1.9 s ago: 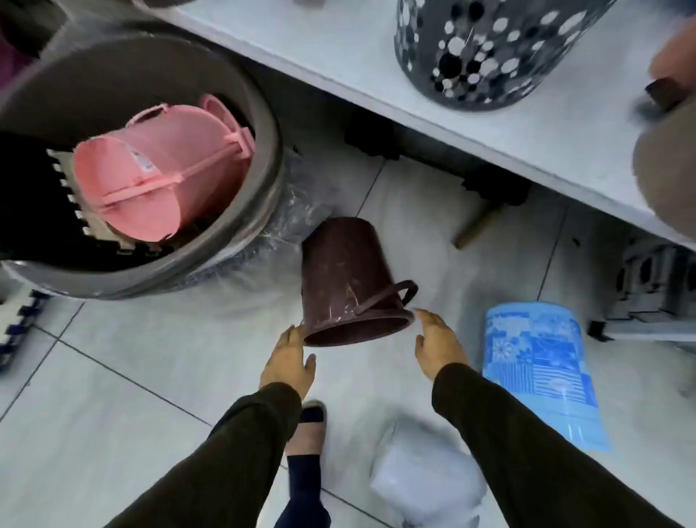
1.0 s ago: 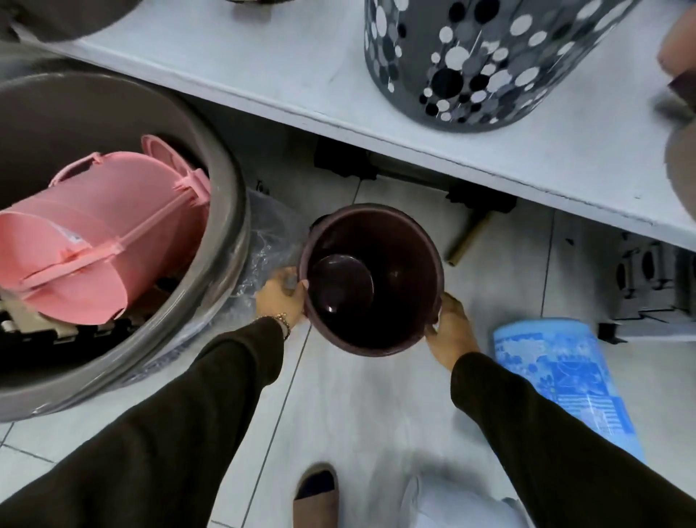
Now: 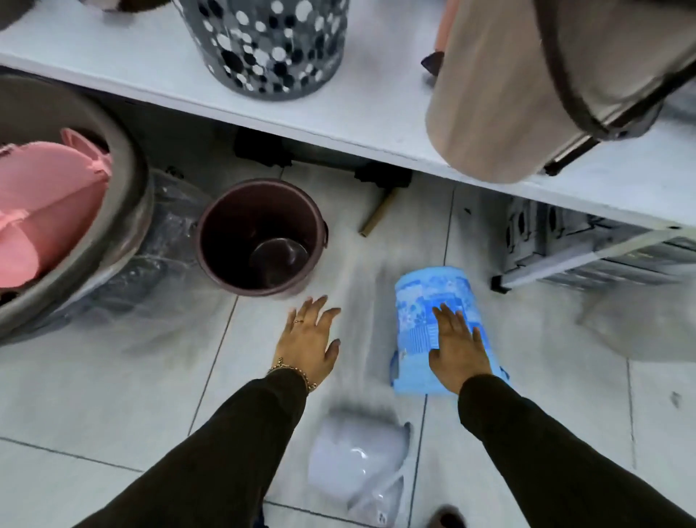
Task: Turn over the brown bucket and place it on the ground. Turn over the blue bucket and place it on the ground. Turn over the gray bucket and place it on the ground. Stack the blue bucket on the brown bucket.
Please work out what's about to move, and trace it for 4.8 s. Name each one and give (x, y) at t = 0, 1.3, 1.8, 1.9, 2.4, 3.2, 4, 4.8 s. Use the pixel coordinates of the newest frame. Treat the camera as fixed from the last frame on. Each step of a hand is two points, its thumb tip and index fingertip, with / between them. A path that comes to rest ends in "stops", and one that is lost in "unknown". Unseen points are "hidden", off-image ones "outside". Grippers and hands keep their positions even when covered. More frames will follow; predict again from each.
blue patterned plastic bucket: (437, 327) (499, 315) (501, 317) (501, 317) (501, 317) (501, 317) (503, 316) (327, 297)
small light gray plastic bucket: (359, 463) (359, 463) (359, 463) (359, 463) (353, 454) (356, 443) (349, 441) (349, 441)
left hand: (341, 341)/(343, 310) (457, 327)/(438, 316) (437, 434)/(449, 408) (421, 469)/(442, 449) (376, 476)/(385, 470) (327, 501)/(353, 476) (471, 347)/(453, 327) (266, 379)/(239, 362)
right hand: (445, 354)/(445, 311) (551, 353)/(567, 326) (516, 456)/(524, 415) (481, 497)/(488, 452) (375, 509)/(373, 499) (384, 512)/(384, 475) (505, 359)/(491, 369) (415, 345)/(445, 299)

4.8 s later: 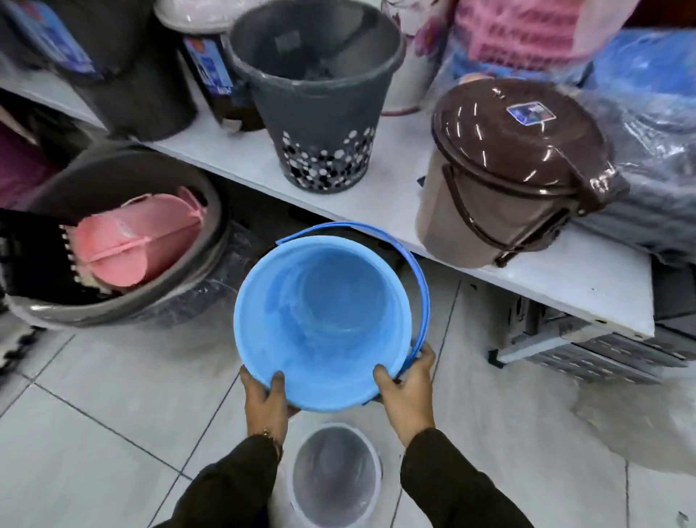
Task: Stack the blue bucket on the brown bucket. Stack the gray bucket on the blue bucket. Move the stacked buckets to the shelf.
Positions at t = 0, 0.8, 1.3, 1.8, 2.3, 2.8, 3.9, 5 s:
dark brown plastic bucket: (295, 286) (295, 286) (295, 286) (295, 286) (295, 286) hidden (282, 367) (365, 324)
blue patterned plastic bucket: (324, 322) (279, 296) (271, 308) (271, 308) (271, 308) (271, 308) (281, 308) (121, 330)
small light gray plastic bucket: (334, 476) (334, 476) (334, 476) (334, 476) (344, 456) (309, 312) (280, 310) (136, 329)
left hand: (274, 367)/(260, 352) (241, 324)/(236, 317) (234, 355)/(236, 346) (296, 486)/(287, 472) (303, 485)/(299, 461) (265, 353)/(252, 328) (242, 328)/(237, 322) outside/(24, 323)
right hand: (376, 365)/(402, 338) (305, 328)/(331, 316) (322, 380)/(352, 371) (360, 514)/(385, 500) (372, 501)/(388, 485) (343, 349)/(352, 341) (305, 323)/(316, 325) (201, 425)/(238, 404)

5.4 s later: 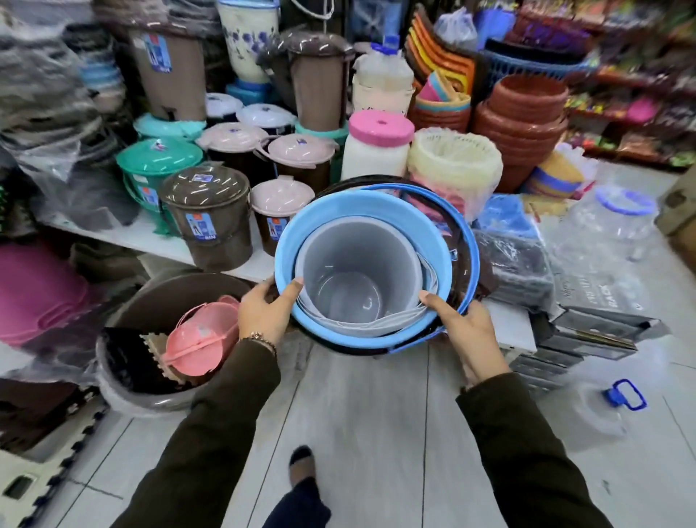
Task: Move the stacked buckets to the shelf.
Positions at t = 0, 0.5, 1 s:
dark brown plastic bucket: (457, 261) (422, 116) (399, 201)
blue patterned plastic bucket: (364, 269) (360, 143) (352, 206)
small light gray plastic bucket: (359, 273) (355, 148) (350, 211)
left hand: (301, 271)/(294, 272) (316, 145)/(313, 152) (318, 207)/(313, 215)
right hand: (422, 289)/(427, 284) (399, 161)/(407, 171) (379, 220)/(392, 222)

